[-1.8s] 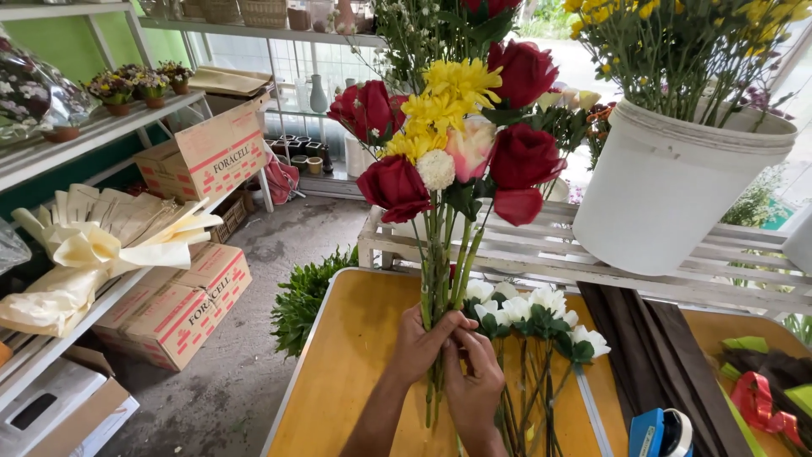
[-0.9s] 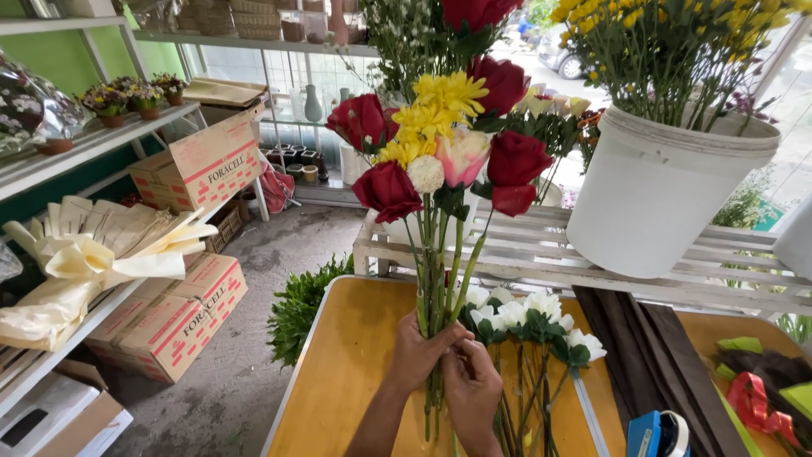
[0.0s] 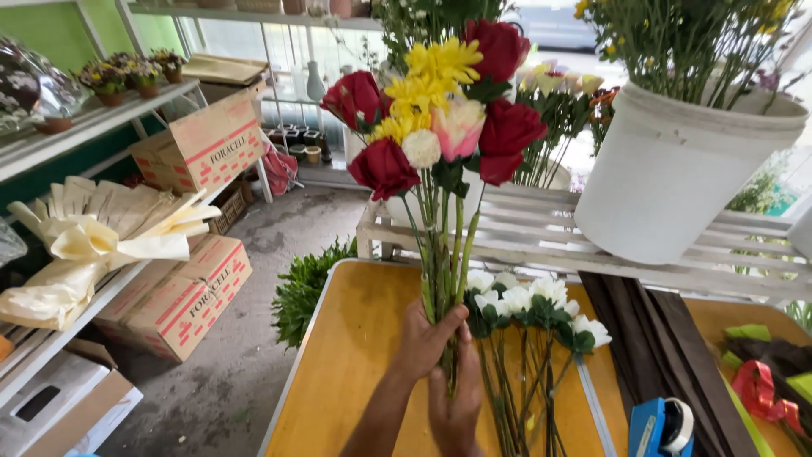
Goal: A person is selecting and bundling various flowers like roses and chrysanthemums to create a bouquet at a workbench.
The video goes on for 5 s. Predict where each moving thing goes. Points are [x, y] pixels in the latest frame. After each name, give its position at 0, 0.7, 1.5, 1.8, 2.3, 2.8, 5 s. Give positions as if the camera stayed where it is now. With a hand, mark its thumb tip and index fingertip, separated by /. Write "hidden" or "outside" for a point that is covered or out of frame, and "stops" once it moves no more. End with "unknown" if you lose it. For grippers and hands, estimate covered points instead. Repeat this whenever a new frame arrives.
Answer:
mixed bouquet of roses and chrysanthemums: [435, 178] [438, 174] [362, 168] [367, 157] [386, 157] [385, 161] [413, 158]
long-stemmed red rose: hidden hidden [446, 255] [499, 160] [524, 125] [517, 136] [566, 127]
left hand: [466, 310]/[465, 325] [459, 306]/[454, 322] [410, 285]/[409, 296] [416, 286]/[419, 302] [428, 289]/[430, 296] [428, 288]/[431, 300] [439, 297]/[443, 282]
right hand: [437, 367]/[465, 331] [434, 371]/[449, 349] [457, 394]/[459, 377] [481, 360]/[486, 340] [457, 327]/[464, 311] [453, 329]/[459, 315] [462, 358]/[470, 343]

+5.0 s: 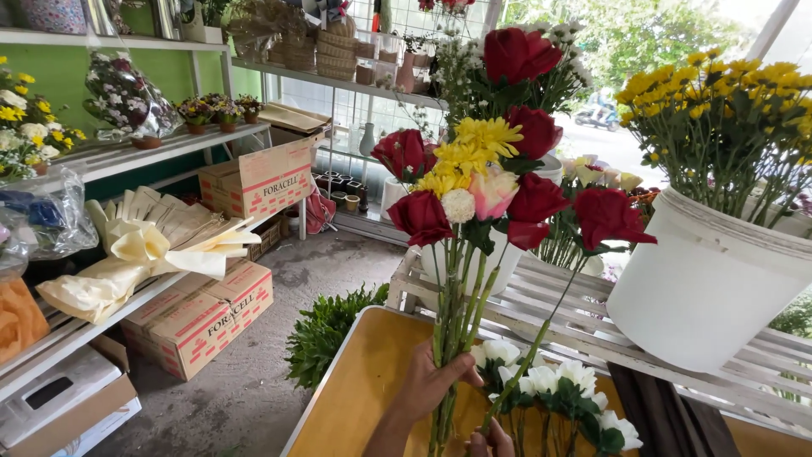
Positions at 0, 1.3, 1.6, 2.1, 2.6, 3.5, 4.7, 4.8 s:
mixed bouquet of roses and chrysanthemums: [467, 222] [507, 242] [502, 242] [516, 251] [532, 249] [540, 254] stops
long-stemmed red rose: [608, 218] [438, 164] [425, 161] [310, 251] [324, 273] [321, 255] [415, 121] [416, 117]
left hand: [473, 357]/[478, 344] [501, 373]/[500, 374] [503, 369]/[510, 369] [514, 380]/[523, 364] [520, 384]/[528, 374] [517, 395]/[531, 391] [418, 323]/[399, 288] [426, 326]/[425, 301]
right hand: [479, 432]/[489, 417] [491, 415]/[489, 386] [484, 409]/[491, 388] [487, 405]/[492, 370] [488, 409]/[490, 378] [480, 409]/[482, 386] [479, 413]/[463, 428] [476, 415]/[461, 427]

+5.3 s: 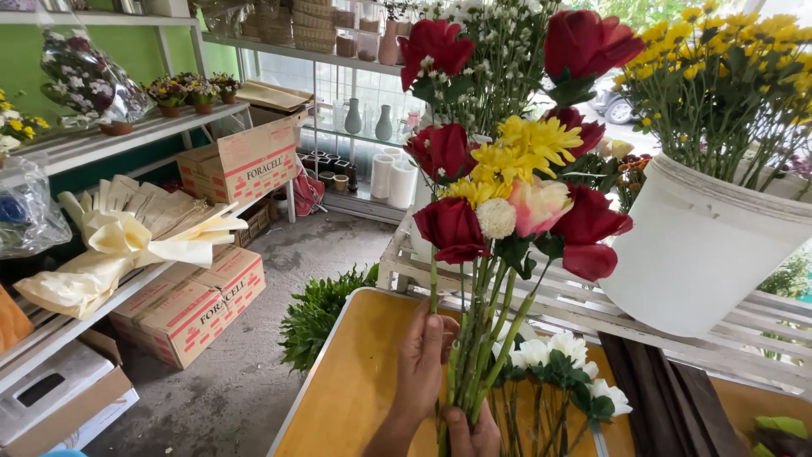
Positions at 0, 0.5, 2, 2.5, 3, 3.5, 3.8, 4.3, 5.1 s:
mixed bouquet of roses and chrysanthemums: [501, 239] [485, 237] [485, 239] [491, 239] [489, 238] [509, 243] [513, 244] [506, 245] [499, 244]
long-stemmed red rose: [434, 53] [390, 36] [425, 43] [457, 42] [452, 35] [484, 42] [461, 48] [462, 45] [448, 38]
left hand: [437, 322]/[448, 301] [440, 322]/[446, 301] [444, 321]/[441, 287] [456, 329]/[454, 298] [453, 326]/[467, 311] [461, 333]/[476, 325] [454, 331]/[468, 322] [458, 334]/[474, 328] [509, 379]/[483, 337]
right hand: [452, 401]/[443, 410] [448, 399]/[444, 388] [452, 400]/[450, 386] [456, 402]/[452, 392] [454, 400]/[455, 380] [467, 403]/[467, 382] [467, 406]/[467, 391] [463, 406]/[458, 400] [460, 405]/[470, 370]

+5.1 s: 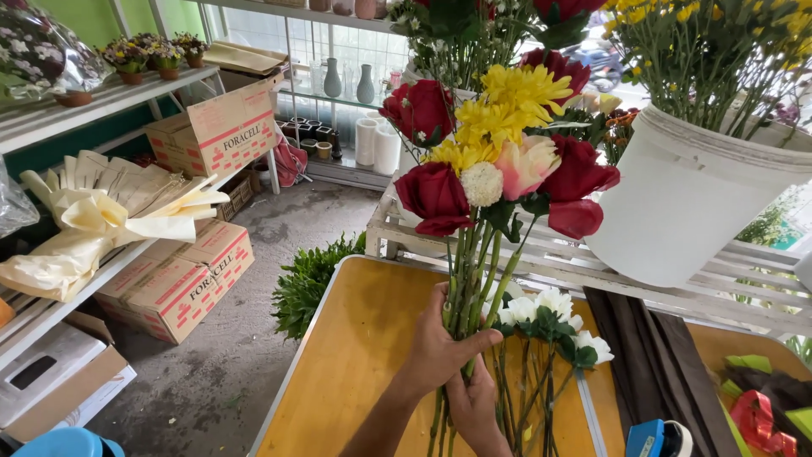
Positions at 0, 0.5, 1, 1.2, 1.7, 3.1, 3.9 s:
mixed bouquet of roses and chrysanthemums: [486, 203] [478, 196] [468, 191] [462, 190] [477, 205] [454, 190] [457, 196]
long-stemmed red rose: outside outside outside outside outside [381, 18] [392, 13]
left hand: [499, 335]/[472, 297] [489, 321]/[472, 295] [486, 316]/[472, 294] [481, 315]/[467, 287] [495, 331]/[479, 307] [466, 295]/[465, 297] [476, 305]/[471, 302]
right hand: [451, 362]/[460, 329] [448, 359]/[458, 346] [442, 357]/[480, 326] [433, 365]/[467, 327] [463, 372]/[466, 350] [464, 365]/[468, 353] [455, 364]/[459, 358]

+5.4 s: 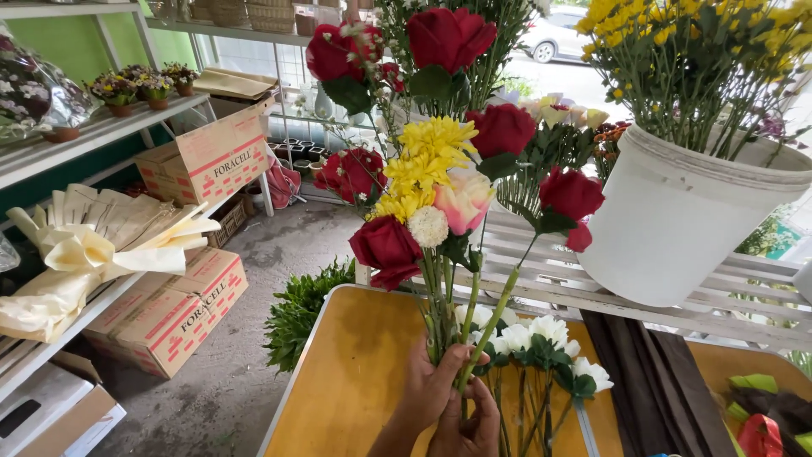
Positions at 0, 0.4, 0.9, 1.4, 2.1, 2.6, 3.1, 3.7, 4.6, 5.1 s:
mixed bouquet of roses and chrysanthemums: [438, 239] [444, 234] [446, 232] [463, 241] [467, 247] [445, 238] [426, 240] [495, 239] [524, 226] [527, 235]
long-stemmed red rose: [337, 55] [344, 57] [359, 65] [364, 37] [373, 42] [334, 66] hidden hidden [511, 6] [505, 5]
left hand: [461, 346]/[456, 340] [462, 344]/[463, 336] [462, 346]/[463, 336] [471, 356]/[472, 342] [495, 378]/[475, 358] [480, 362]/[466, 349] [469, 356]/[466, 358] [503, 372]/[486, 358] [480, 361]/[490, 333] [486, 361]/[493, 335]
right hand: [456, 391]/[476, 382] [460, 393]/[475, 381] [465, 391]/[476, 376] [466, 397]/[479, 383] [465, 396]/[474, 392] [453, 418]/[463, 395] [447, 407]/[466, 368] [426, 403]/[439, 419] [436, 400]/[450, 408] unknown

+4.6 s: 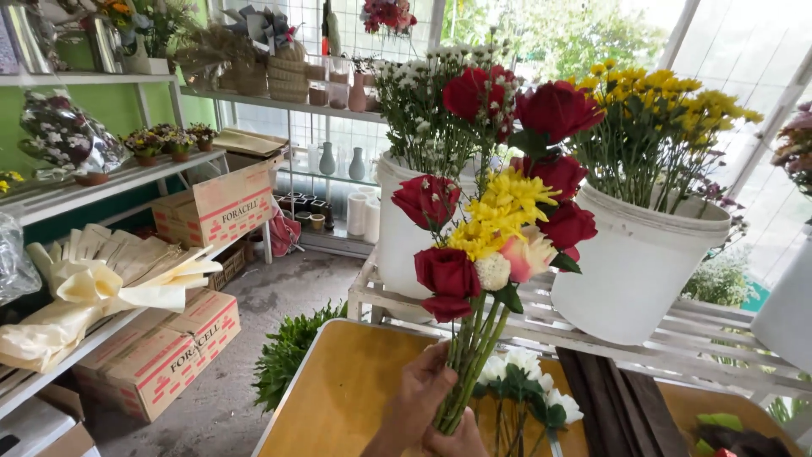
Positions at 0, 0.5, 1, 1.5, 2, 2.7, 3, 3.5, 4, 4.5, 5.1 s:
mixed bouquet of roses and chrysanthemums: [492, 260] [489, 262] [491, 267] [473, 277] [473, 269] [472, 256] [475, 259] [500, 269] [530, 269] [505, 252] [489, 249]
long-stemmed red rose: [475, 96] [464, 98] [442, 97] [404, 98] [420, 90] [420, 93] [429, 91] [470, 93] [527, 94] [502, 92] [473, 109]
left hand: [452, 368]/[462, 348] [455, 364]/[463, 347] [457, 368]/[451, 351] [461, 379]/[450, 346] [466, 382]/[466, 366] [455, 364]/[464, 352] [457, 374]/[463, 356] [478, 405]/[479, 389] [491, 398]/[479, 412] [472, 380]/[473, 356] [471, 398]/[468, 402]

